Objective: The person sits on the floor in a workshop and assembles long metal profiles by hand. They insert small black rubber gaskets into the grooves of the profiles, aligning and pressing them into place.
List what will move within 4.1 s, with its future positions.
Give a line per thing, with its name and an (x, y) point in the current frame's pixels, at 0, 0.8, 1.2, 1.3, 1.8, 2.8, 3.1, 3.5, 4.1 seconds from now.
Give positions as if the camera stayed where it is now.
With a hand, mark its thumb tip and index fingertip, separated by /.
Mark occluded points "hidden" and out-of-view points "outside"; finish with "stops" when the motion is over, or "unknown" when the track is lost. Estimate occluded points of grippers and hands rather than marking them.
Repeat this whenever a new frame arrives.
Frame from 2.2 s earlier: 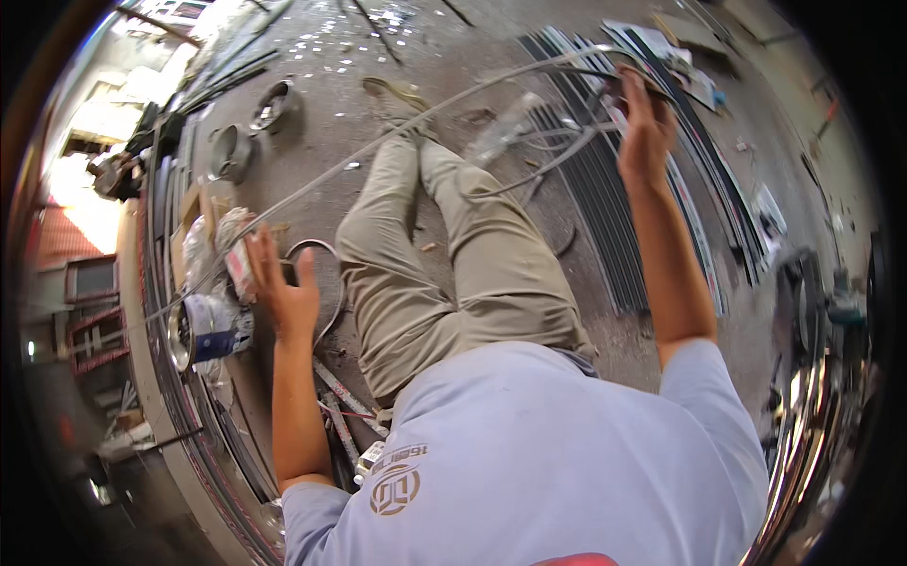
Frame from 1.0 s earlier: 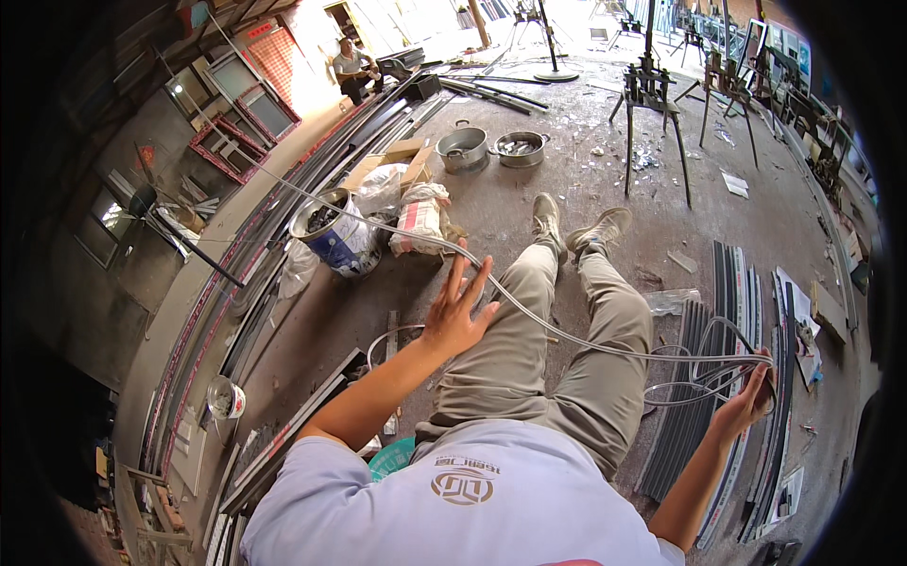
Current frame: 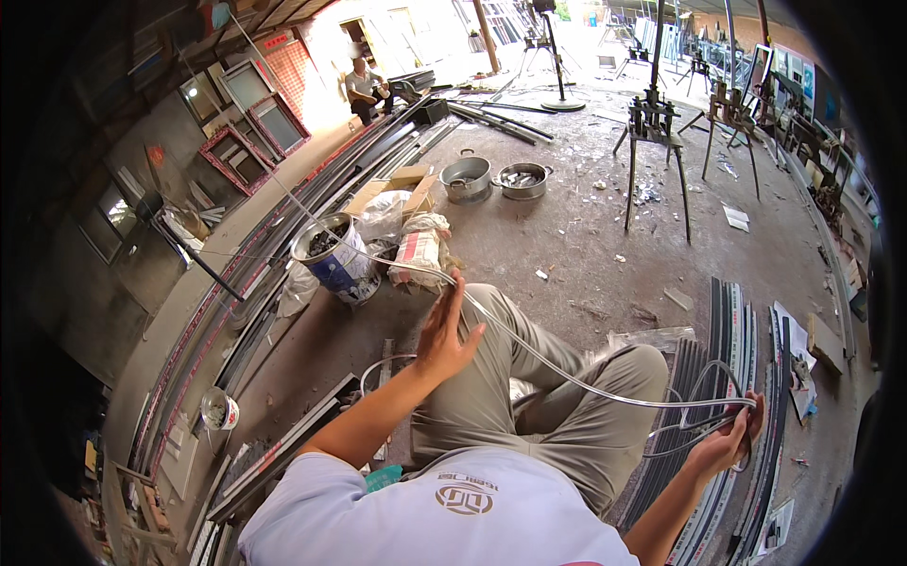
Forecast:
long gray rubber gasket strip: (546, 362) (504, 336) (451, 301) (448, 297) (415, 307) (527, 317) (534, 320) (544, 323) (552, 321)
left hand: (481, 328)/(459, 279) (468, 335)/(445, 303) (415, 312)/(382, 295) (402, 307)/(369, 292) (399, 317)/(366, 307) (480, 301)/(483, 293) (495, 312)/(494, 314) (508, 329)/(506, 334) (505, 308)/(498, 322)
right hand: (748, 415)/(762, 396) (733, 368)/(744, 353) (746, 337)/(750, 322) (745, 315)/(749, 299) (622, 272)/(621, 261) (577, 346)/(586, 328) (591, 331)/(593, 325) (592, 321)/(591, 312) (608, 331)/(607, 320)

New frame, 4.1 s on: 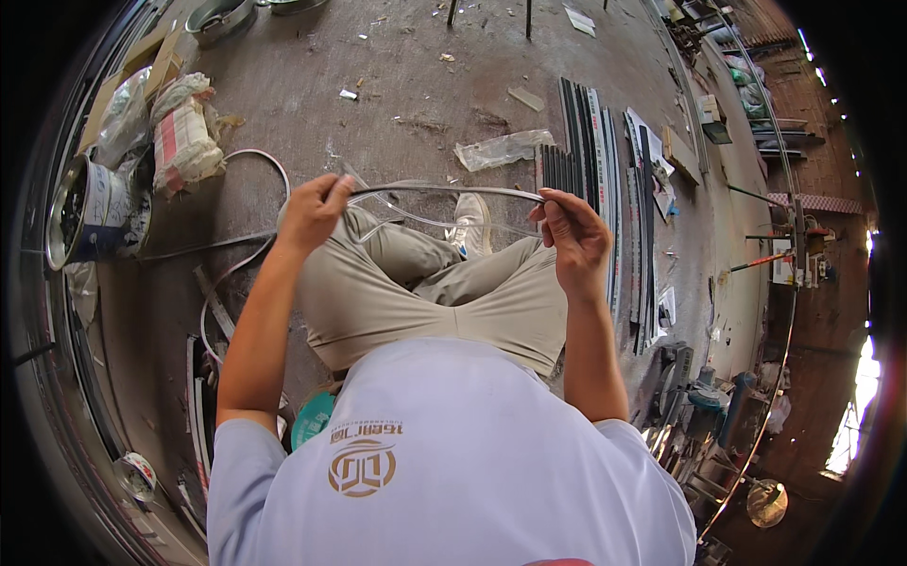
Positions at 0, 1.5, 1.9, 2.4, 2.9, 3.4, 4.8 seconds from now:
long gray rubber gasket strip: (439, 188) (288, 150) (401, 152) (363, 111) (414, 155) (458, 218) (429, 234)
left hand: (345, 177)/(340, 198) (66, 110)/(90, 81) (436, 146)/(447, 152) (110, 145)/(118, 136) (161, 238)/(150, 194) (423, 243)/(427, 230) (405, 245)/(407, 242)
right hand: (547, 206)/(540, 189) (486, 227)/(479, 204) (540, 147)/(437, 111) (661, 169)/(650, 162) (629, 172)/(610, 160) (487, 190)/(467, 180) (468, 207)/(443, 196)

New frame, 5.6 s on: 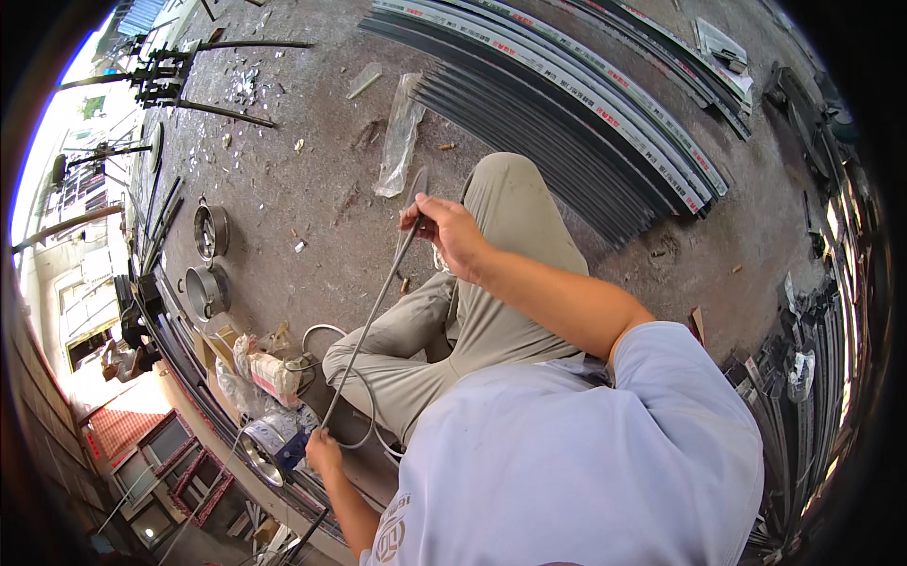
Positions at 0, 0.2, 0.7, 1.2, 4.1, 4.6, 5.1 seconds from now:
long gray rubber gasket strip: (368, 323) (368, 324) (401, 274) (421, 252) (369, 354) stops
dark metal profile with white printed film: hidden hidden hidden hidden hidden outside (261, 76)
dark metal profile with white printed film: hidden hidden hidden hidden hidden outside (251, 78)
left hand: (324, 433)/(322, 432) (316, 442)/(314, 442) (284, 409)/(268, 402) (409, 295)/(405, 280) (330, 370)/(339, 387) (343, 363)/(352, 374) (349, 364)/(356, 370)
right hand: (420, 194)/(407, 216) (428, 184)/(416, 204) (406, 211)/(388, 232) (408, 266)/(393, 268) unknown

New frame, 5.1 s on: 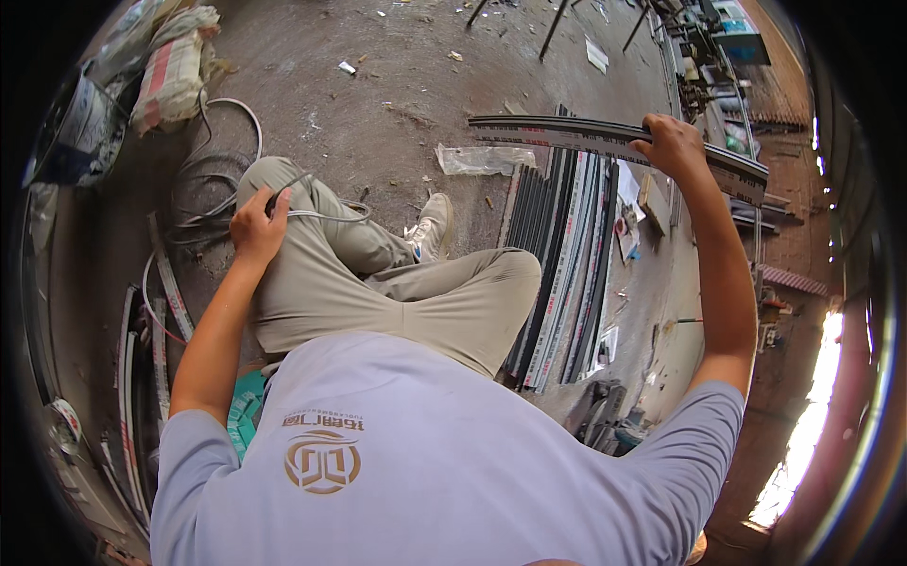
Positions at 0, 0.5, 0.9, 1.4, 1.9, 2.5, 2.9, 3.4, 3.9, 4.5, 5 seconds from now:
long gray rubber gasket strip: (319, 216) (311, 213) (315, 214) (326, 216) (315, 214) (313, 210) (345, 209) (381, 215) (365, 195) (373, 192) (320, 186)
dark metal profile with white printed film: (638, 141) (615, 119) (568, 159) (554, 210) (544, 234) (526, 240) (542, 207) (426, 160) (406, 171) (413, 169) (389, 169)
dark metal profile with white printed film: (638, 133) (615, 109) (568, 150) (558, 204) (551, 231) (535, 243) (550, 209) (435, 159) (418, 171) (424, 167) (445, 181)
left hand: (286, 192)/(272, 202) (288, 191)/(274, 204) (290, 191)/(276, 204) (295, 193)/(281, 204) (290, 189)/(273, 198) (289, 181)/(272, 188) (340, 163)/(330, 186) (415, 224)/(409, 240) (409, 229)/(397, 246) (418, 223)/(409, 242) (382, 220)/(384, 237)
right hand: (635, 144)/(652, 131) (608, 125)/(626, 108) (563, 159)/(568, 151) (568, 221)/(568, 195) (561, 255)/(572, 238) (534, 282)/(549, 278) (549, 227)/(558, 225) (439, 157)/(436, 165) (425, 206)/(419, 213) (440, 231)/(430, 225) (478, 247)/(464, 245)

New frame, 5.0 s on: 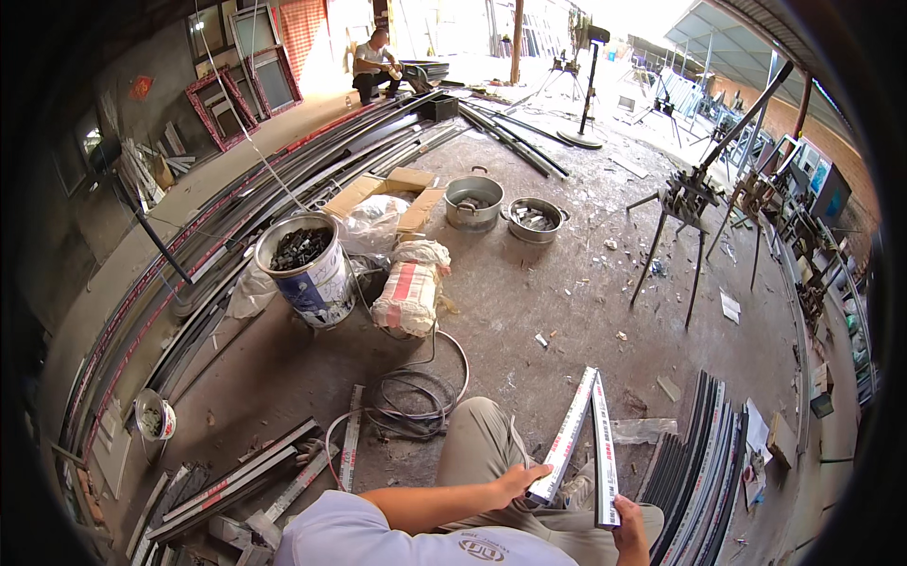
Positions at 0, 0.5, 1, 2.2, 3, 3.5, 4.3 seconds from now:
long gray rubber gasket strip: (514, 432) (528, 451) (502, 433) (534, 445) (538, 447) (561, 470) (566, 466)
dark metal profile with white printed film: (567, 432) (573, 442) (540, 416) (559, 418) (557, 408) (545, 416) (547, 414)
dark metal profile with white printed film: (604, 446) (607, 447) (619, 411) (576, 386) stops
left hand: (552, 467)/(549, 481) (553, 479)/(548, 493) (517, 448)/(522, 455) (557, 462)/(546, 478) (528, 449)/(536, 446) (542, 449)/(560, 462) (545, 452)/(567, 460)
right hand: (616, 498)/(606, 497) (605, 493)/(595, 491) (604, 456)/(603, 457) (561, 451)/(574, 436) (564, 446)/(566, 429) (566, 451)/(573, 441) (581, 454)/(580, 448)

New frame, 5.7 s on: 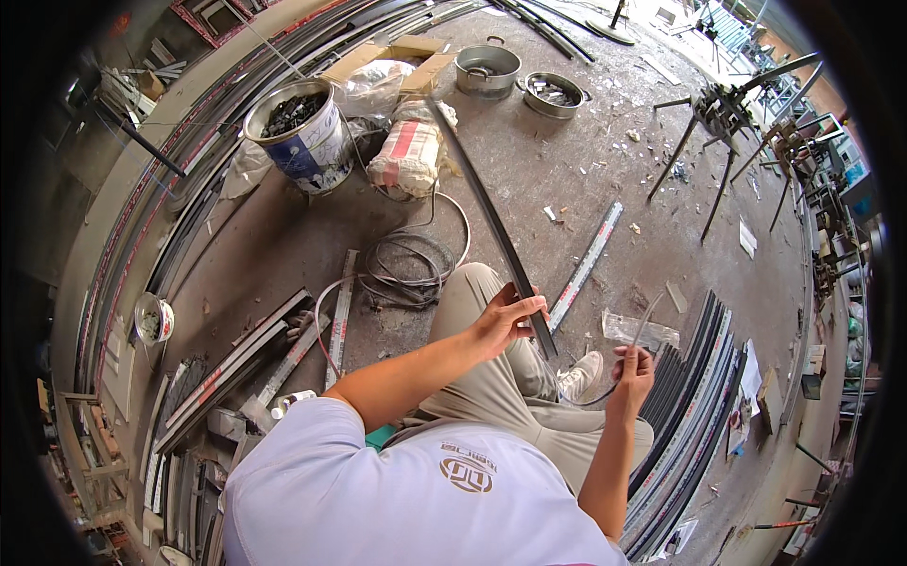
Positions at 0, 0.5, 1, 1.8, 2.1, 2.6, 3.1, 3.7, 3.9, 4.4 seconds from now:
long gray rubber gasket strip: (612, 386) (607, 399) (580, 374) (554, 332) (544, 329) (531, 333) (519, 328) stops
dark metal profile with white printed film: (496, 226) (450, 246) (425, 276) (421, 294) (432, 295) (435, 295) (430, 293) (426, 295) stops
left hand: (538, 302)/(537, 294) (516, 305)/(519, 300) (478, 292)/(490, 295) (459, 293)/(475, 302) (455, 292)/(475, 301) (454, 293)/(473, 298) (455, 293)/(474, 300) stops
right hand: (634, 348)/(626, 350) (628, 343)/(625, 335) (597, 344)/(595, 334) (543, 332)/(543, 321) (530, 327)/(534, 321) (518, 328)/(520, 320) (510, 329)/(512, 319) (513, 332)/(519, 326) stops

